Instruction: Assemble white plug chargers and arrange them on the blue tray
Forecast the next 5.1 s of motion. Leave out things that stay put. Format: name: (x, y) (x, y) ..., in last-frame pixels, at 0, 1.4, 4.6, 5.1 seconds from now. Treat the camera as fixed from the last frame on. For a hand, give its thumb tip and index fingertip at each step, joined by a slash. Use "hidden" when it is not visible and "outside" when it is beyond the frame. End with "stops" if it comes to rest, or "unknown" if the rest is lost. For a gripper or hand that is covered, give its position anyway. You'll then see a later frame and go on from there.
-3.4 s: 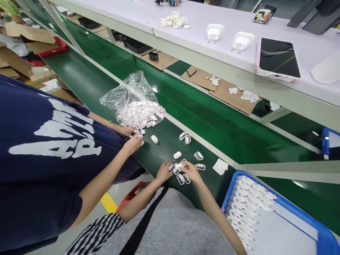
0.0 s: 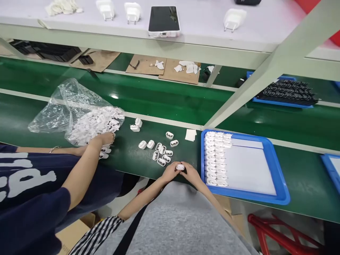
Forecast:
white charger shell: (180, 167) (183, 168) hidden (187, 171)
right hand: (181, 171)/(179, 163) (185, 169)/(183, 168) (186, 171)/(184, 170) (189, 162)/(188, 167)

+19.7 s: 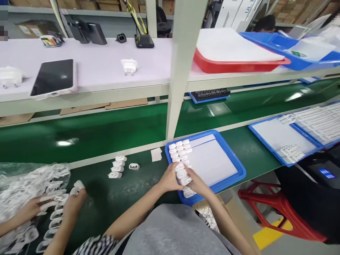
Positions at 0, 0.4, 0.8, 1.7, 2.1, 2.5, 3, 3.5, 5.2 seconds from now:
bunch of white plug chargers: (181, 172) (195, 158) (195, 161) stops
bunch of white plug chargers: (117, 166) (117, 166) (117, 166) (114, 167) (140, 156) (218, 172) (206, 176) (207, 182) hidden
left hand: (183, 186)/(180, 163) (195, 164)/(195, 152) (142, 172)/(138, 170) (114, 180)/(110, 161) (142, 168)/(136, 149) (218, 186)/(211, 163) (207, 185)/(201, 170) (185, 177)/(181, 169) (229, 179)/(232, 175)
right hand: (185, 181)/(182, 163) (197, 164)/(195, 152) (193, 165)/(189, 158) (116, 165)/(111, 157) (141, 153)/(137, 143) (221, 170)/(212, 157) (207, 172)/(199, 163) (215, 191)/(208, 179) unknown

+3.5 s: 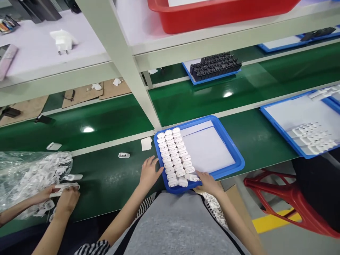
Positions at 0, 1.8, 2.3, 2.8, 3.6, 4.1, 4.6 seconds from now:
bunch of white plug chargers: (191, 174) hidden (184, 180) hidden hidden hidden hidden
left hand: (163, 168)/(161, 161) (218, 171)/(222, 167) (139, 178)/(140, 169) unknown

